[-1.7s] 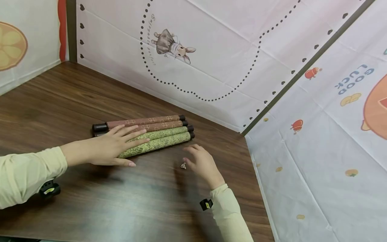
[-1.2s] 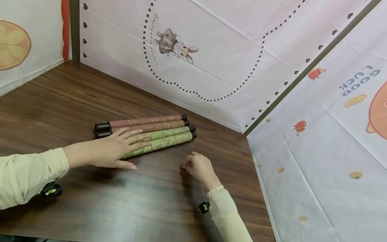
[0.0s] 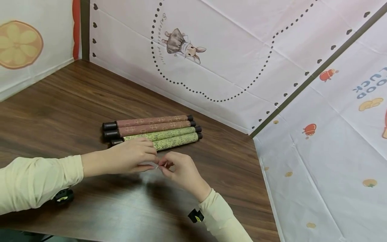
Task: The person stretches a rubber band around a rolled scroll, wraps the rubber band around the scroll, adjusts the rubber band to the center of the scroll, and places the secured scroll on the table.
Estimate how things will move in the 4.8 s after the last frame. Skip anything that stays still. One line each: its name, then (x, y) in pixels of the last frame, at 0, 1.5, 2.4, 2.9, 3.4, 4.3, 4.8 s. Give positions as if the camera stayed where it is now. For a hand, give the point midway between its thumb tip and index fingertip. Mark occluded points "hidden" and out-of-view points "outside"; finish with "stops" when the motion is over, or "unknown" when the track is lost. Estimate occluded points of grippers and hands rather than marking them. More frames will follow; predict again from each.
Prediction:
white rubber band: (158, 166) (155, 170) (162, 160) (162, 174) (160, 166) (158, 169) (154, 162)
left hand: (148, 165) (140, 171) (139, 182) (142, 187) (139, 173) (143, 185) (147, 196)
right hand: (153, 165) (151, 176) (156, 159) (162, 166) (162, 161) (153, 161) (142, 159)

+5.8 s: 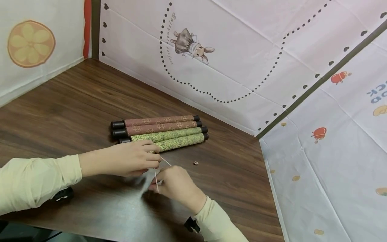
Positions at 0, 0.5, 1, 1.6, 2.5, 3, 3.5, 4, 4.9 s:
green patterned scroll: (163, 141) (163, 141) (163, 141) (163, 141) (165, 140) (160, 141) (146, 138) (128, 147) (126, 159)
white rubber band: (160, 169) (157, 180) (149, 179) (157, 181) (167, 183) (172, 180) (183, 171) (196, 164) (191, 171)
left hand: (145, 169) (144, 184) (141, 172) (140, 165) (154, 144) (148, 144) (134, 139) (115, 146) (112, 155)
right hand: (144, 185) (149, 182) (139, 188) (146, 185) (156, 186) (161, 182) (172, 173) (183, 159) (178, 158)

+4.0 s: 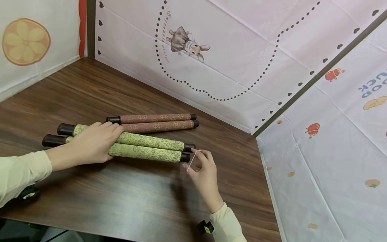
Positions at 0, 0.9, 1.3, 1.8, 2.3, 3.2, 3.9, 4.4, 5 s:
green patterned scroll: (124, 145) (121, 156) (119, 160) (117, 161) (114, 159) (114, 169) (112, 161) (112, 155) (112, 150)
white rubber band: (192, 161) (186, 168) (184, 172) (176, 182) (172, 182) (172, 194) (175, 184) (174, 171) (186, 165)
left hand: (111, 144) (108, 152) (107, 155) (105, 156) (103, 154) (106, 155) (103, 153) (105, 149) (104, 146)
right hand: (179, 156) (174, 156) (172, 159) (179, 163) (167, 181) (176, 183) (161, 173) (160, 169) (175, 161)

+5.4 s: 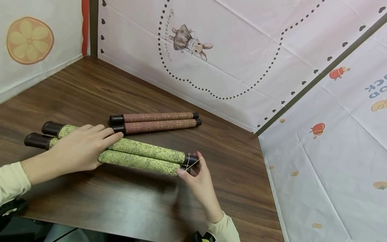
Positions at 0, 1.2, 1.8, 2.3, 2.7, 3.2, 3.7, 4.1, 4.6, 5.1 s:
green patterned scroll: (115, 151) (118, 154) (116, 160) (122, 162) (126, 160) (127, 161) (124, 162) (123, 157) (120, 150) (117, 150)
white rubber band: (189, 164) (188, 179) (179, 189) (188, 186) (198, 178) (191, 185) (185, 188) (187, 178) (187, 165) (185, 161)
left hand: (107, 146) (108, 148) (105, 156) (108, 156) (113, 155) (115, 153) (114, 157) (114, 151) (112, 145) (111, 144)
right hand: (181, 158) (189, 157) (170, 183) (183, 161) (185, 151) (171, 161) (171, 169) (186, 155) (179, 164) (177, 163)

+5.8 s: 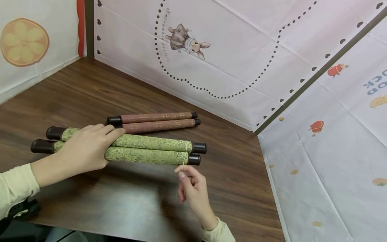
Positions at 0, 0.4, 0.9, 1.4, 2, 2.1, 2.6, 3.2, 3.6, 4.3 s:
green patterned scroll: (122, 148) (125, 151) (117, 151) (116, 151) (135, 156) (136, 156) (140, 160) (139, 160) (142, 163) (145, 163)
white rubber band: (184, 155) (187, 155) (177, 164) (177, 163) (194, 174) (195, 175) (193, 176) (192, 173) (186, 178) (187, 177)
right hand: (171, 172) (168, 175) (162, 182) (166, 181) (179, 171) (181, 171) (173, 172) (180, 171) (168, 171) (170, 171)

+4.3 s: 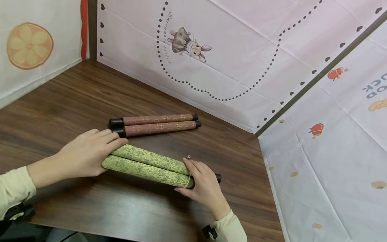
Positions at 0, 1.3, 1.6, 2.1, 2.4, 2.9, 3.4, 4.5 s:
green patterned scroll: (147, 165) (149, 166) (147, 165) (152, 168) (149, 167) (154, 172) (153, 173) (150, 169)
white rubber band: (189, 179) (180, 177) (179, 173) (175, 178) (174, 174) (172, 180) (169, 178) (161, 173)
left hand: (111, 152) (111, 154) (109, 152) (113, 156) (110, 154) (116, 160) (113, 160) (111, 158)
right hand: (171, 173) (163, 173) (169, 171) (158, 172) (166, 172) (153, 174) (157, 176) (186, 180)

